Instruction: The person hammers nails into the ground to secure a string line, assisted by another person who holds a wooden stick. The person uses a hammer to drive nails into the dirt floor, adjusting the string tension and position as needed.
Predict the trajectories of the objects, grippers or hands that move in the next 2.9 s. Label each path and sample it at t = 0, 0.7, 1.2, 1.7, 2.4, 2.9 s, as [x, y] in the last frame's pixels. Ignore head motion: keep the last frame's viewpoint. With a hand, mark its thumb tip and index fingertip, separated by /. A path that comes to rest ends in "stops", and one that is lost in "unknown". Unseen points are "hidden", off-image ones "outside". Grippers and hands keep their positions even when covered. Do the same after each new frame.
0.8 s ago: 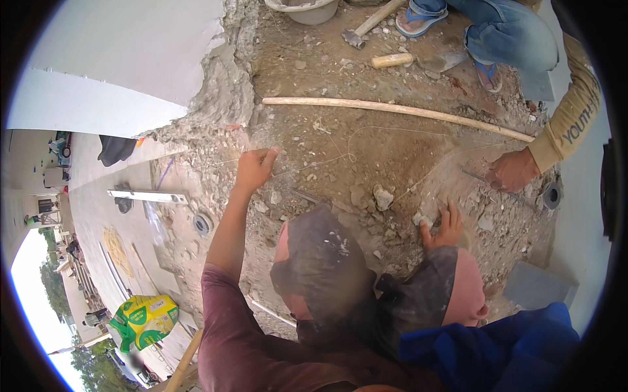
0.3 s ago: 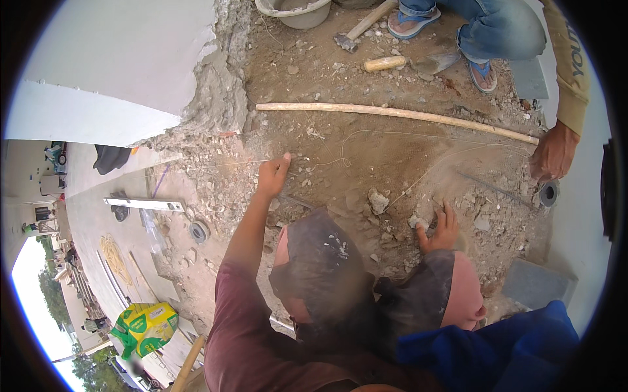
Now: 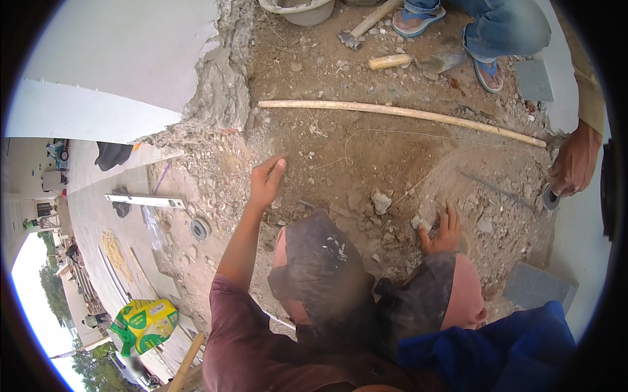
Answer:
thin white string line: [322, 166] [328, 161] [324, 130] stops
left hand: [285, 161]/[286, 156] [307, 171]/[305, 165] [302, 93]/[299, 77] [310, 109]/[302, 93] [301, 177]/[283, 162] [299, 178]/[283, 163]

